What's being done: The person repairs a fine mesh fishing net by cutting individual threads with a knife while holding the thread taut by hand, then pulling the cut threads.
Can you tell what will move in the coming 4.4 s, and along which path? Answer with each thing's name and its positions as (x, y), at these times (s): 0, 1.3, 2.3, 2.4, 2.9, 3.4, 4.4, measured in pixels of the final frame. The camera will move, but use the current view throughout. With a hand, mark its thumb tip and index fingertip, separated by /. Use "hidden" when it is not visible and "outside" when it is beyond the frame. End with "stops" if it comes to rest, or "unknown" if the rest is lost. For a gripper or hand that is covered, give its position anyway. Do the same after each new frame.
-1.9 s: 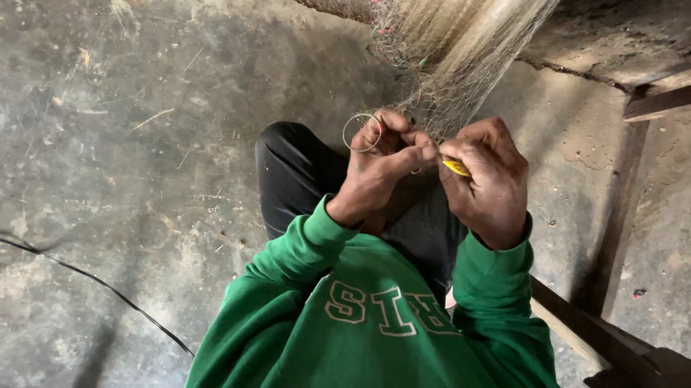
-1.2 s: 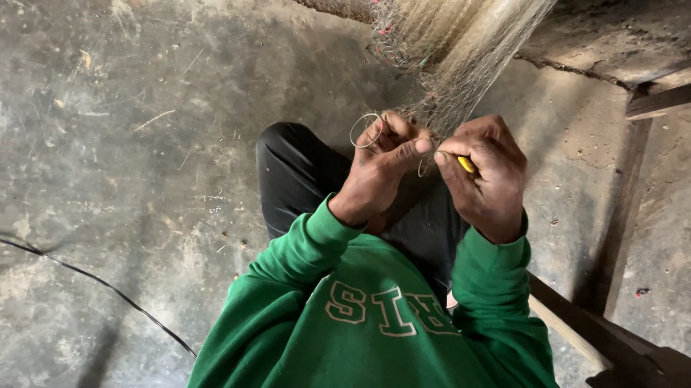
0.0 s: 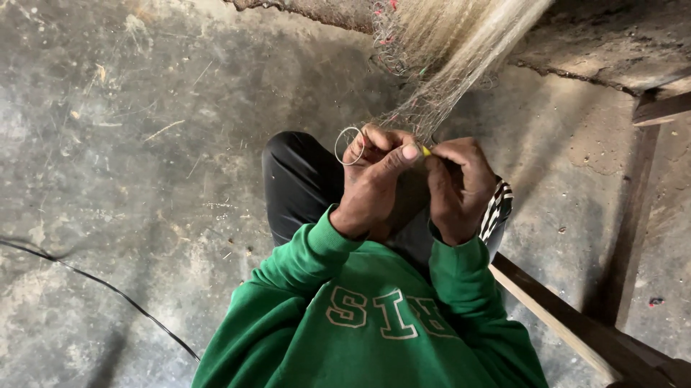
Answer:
small yellow netting tool: (429, 153) (437, 153) (441, 182) (444, 185) (486, 192) (459, 216) (449, 208)
left hand: (416, 151)/(387, 155) (412, 139)/(393, 142) (424, 153)/(399, 150) (422, 155)/(397, 152) (419, 154)/(394, 151) (419, 156)/(394, 152) (407, 162)/(383, 162)
right hand: (432, 156)/(434, 153) (445, 149)/(443, 147) (439, 181)/(441, 172) (441, 180)/(443, 174) (482, 197)/(474, 191) (450, 215)/(450, 206) (441, 208)/(437, 200)

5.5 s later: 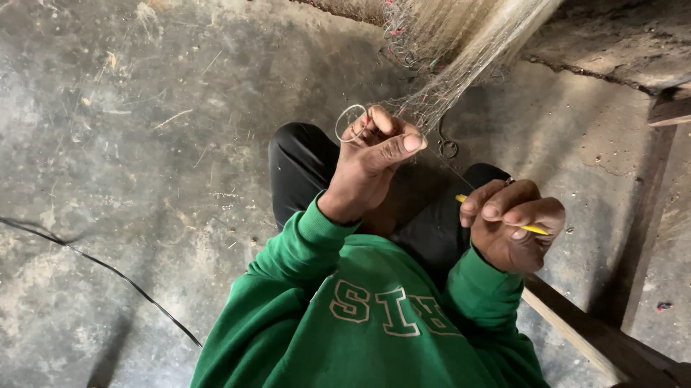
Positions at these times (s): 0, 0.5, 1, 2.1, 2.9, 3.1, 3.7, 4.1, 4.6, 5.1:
small yellow netting tool: (505, 218) (507, 219) (484, 232) (435, 147) (432, 145) (435, 147) (436, 146) (500, 172) (443, 144) (453, 165)
left hand: (417, 141)/(389, 138) (413, 136)/(381, 141) (413, 135)/(386, 135) (424, 151)/(393, 151) (424, 152)/(392, 150) (423, 151)/(392, 151) (430, 148)/(402, 152) (420, 143)/(384, 148) (425, 148)/(393, 150) (426, 150)/(398, 153)
right hand: (518, 229)/(511, 223) (518, 231)/(512, 223) (487, 246)/(480, 238) (436, 148)/(440, 146) (436, 146)/(435, 149) (436, 147)/(436, 147) (427, 137)/(438, 128) (505, 171)/(497, 155) (452, 137)/(449, 138) (451, 159)/(452, 158)

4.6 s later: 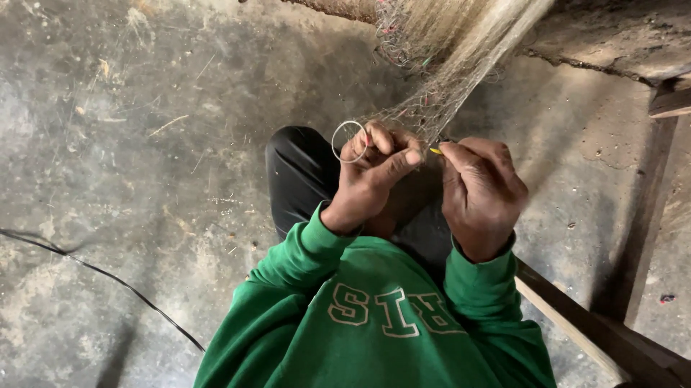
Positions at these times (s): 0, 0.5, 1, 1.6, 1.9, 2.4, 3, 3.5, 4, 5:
small yellow netting tool: (437, 152) (448, 174) (450, 179) (396, 270) (434, 184) (433, 163) (427, 154) (451, 159) (427, 164) (383, 282)
left hand: (420, 156)/(387, 158) (421, 157)/(392, 161) (422, 156)/(392, 164) (416, 151)/(386, 152) (418, 163)/(387, 156) (425, 168)/(396, 161) (425, 159)/(400, 159) (414, 150)/(387, 149) (419, 152)/(395, 149) (410, 192)/(401, 157)
right hand: (447, 144)/(444, 146) (446, 167)/(448, 166) (442, 181)/(450, 173) (400, 263)/(387, 264) (442, 181)/(436, 172) (433, 165)/(436, 158) (418, 155)/(426, 145) (451, 154)/(453, 147) (432, 161)/(431, 155) (392, 271)/(388, 267)

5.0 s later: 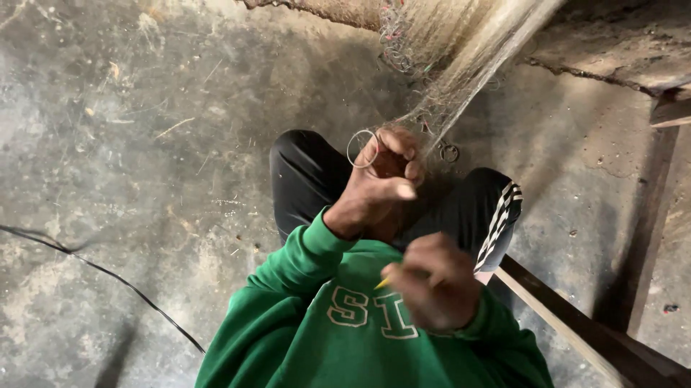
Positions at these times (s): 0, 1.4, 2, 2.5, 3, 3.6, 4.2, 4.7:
small yellow netting tool: (384, 282) (426, 198) (646, 305) (462, 200) (502, 196) (493, 210) stops
fine mesh fishing net: (461, 57) (463, 57) (459, 61) (474, 54) (486, 50) (479, 58) (480, 65) (472, 65)
left hand: (413, 194)/(404, 160) (401, 150)/(406, 150) (399, 157)/(388, 146) (405, 161)/(395, 156) (406, 141)/(391, 142) (420, 136)/(412, 132) (446, 146)/(435, 130) (437, 142)/(423, 141)
right hand: (393, 272)/(390, 268) (422, 215)/(432, 218) (664, 335)/(640, 347) (519, 198)/(517, 177) (531, 190)/(524, 190) (515, 205)/(507, 205) (514, 205)/(505, 207) (522, 202)/(512, 203)

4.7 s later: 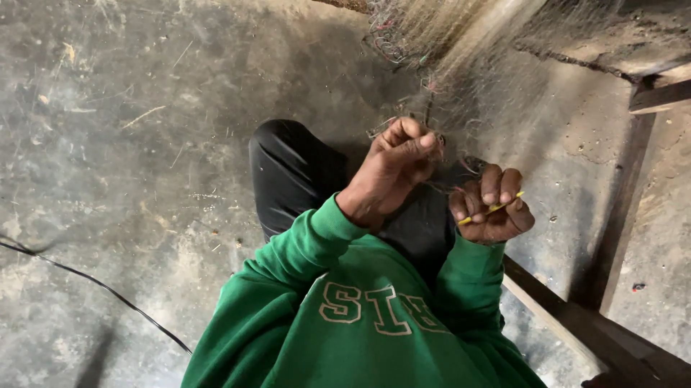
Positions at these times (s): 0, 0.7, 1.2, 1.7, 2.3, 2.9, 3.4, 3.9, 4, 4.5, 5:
small yellow netting tool: (492, 209) (488, 212) (490, 211) (488, 209) (473, 200) (511, 274) (419, 221) (462, 179) (459, 165) (475, 168) (474, 152)
fine mesh fishing net: (471, 56) (472, 50) (471, 58) (472, 55) (469, 54) (473, 37) (474, 38) (482, 35) (488, 33) (482, 39) (483, 39)
left hand: (432, 140)/(418, 138) (450, 133)/(431, 127) (423, 151)/(408, 140) (409, 147)/(394, 145) (411, 158)/(395, 148) (405, 141)/(385, 145) (422, 145)/(403, 146) (427, 157)/(401, 160) (436, 164)/(411, 166) (434, 165)/(423, 151) (431, 166)/(419, 155)
right hand: (519, 201)/(509, 203) (502, 210)/(492, 211) (513, 206)/(500, 208) (510, 204)/(498, 206) (489, 191)/(480, 191) (500, 276)/(489, 288) (422, 211)/(410, 222) (475, 177)/(473, 178) (467, 167)/(470, 170) (478, 171)/(489, 174) (477, 157)/(487, 159)

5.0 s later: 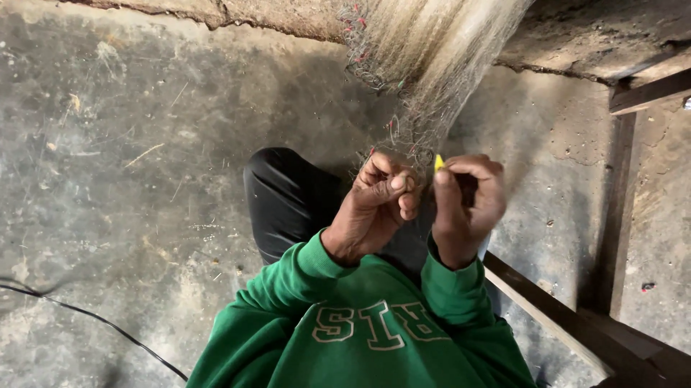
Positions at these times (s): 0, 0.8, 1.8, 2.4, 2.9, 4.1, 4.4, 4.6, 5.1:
small yellow netting tool: (439, 165) (525, 251) (467, 214) (361, 251) (387, 175) (397, 221) (397, 221) (393, 219) (424, 230)
fine mesh fishing net: (435, 65) (422, 63) (434, 58) (430, 59) (430, 56) (446, 50) (453, 52) stops
left hand: (403, 181)/(392, 172) (377, 169)/(367, 162) (383, 157)/(355, 157) (380, 199)/(359, 169) (366, 184)/(355, 168) (364, 155)/(349, 162) (359, 149)/(341, 155) stops
right hand: (441, 170)/(452, 171) (518, 263)/(515, 252) (439, 212)/(437, 207) (360, 257)/(341, 226) (392, 171)/(398, 175) (402, 216)/(395, 211) (404, 216)/(394, 211) (399, 212)/(390, 207) (411, 243)/(430, 247)

